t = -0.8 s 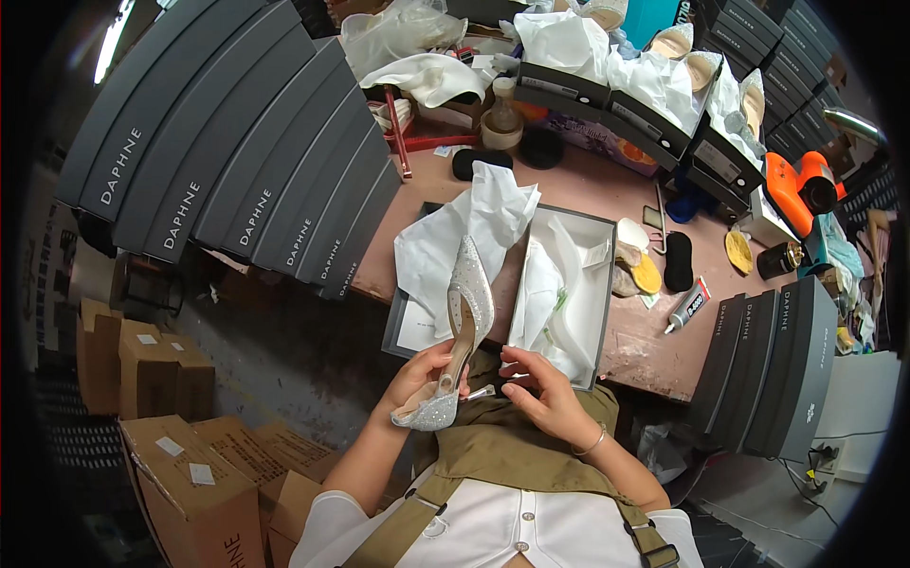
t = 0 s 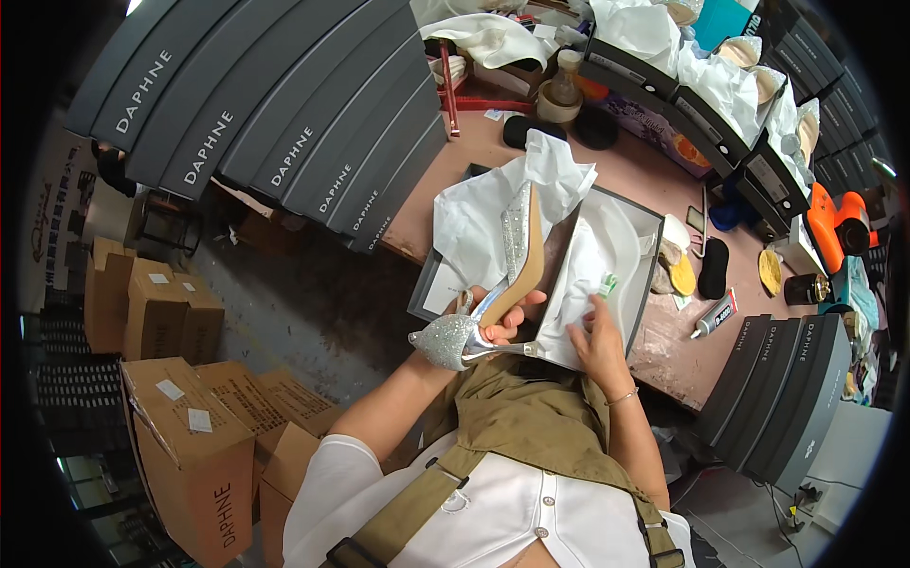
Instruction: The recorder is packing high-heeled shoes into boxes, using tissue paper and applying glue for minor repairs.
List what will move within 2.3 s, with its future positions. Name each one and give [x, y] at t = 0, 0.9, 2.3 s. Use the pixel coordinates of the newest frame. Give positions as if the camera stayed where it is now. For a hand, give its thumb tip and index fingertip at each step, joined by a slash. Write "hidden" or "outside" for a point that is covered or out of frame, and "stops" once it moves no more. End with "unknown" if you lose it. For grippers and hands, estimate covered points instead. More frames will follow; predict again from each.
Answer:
silver glitter high-heeled shoe: [500, 284] [505, 182] [505, 182]
silver high-heeled shoe with wrapped toe: hidden [556, 300] [711, 299]
white tissue paper sheet: [577, 295] [563, 329] [610, 283]
left hand: [480, 283]/[537, 294] [541, 273]/[535, 235] [606, 338]/[619, 304]
right hand: [569, 329]/[589, 300] [584, 353]/[584, 339] [708, 355]/[728, 334]

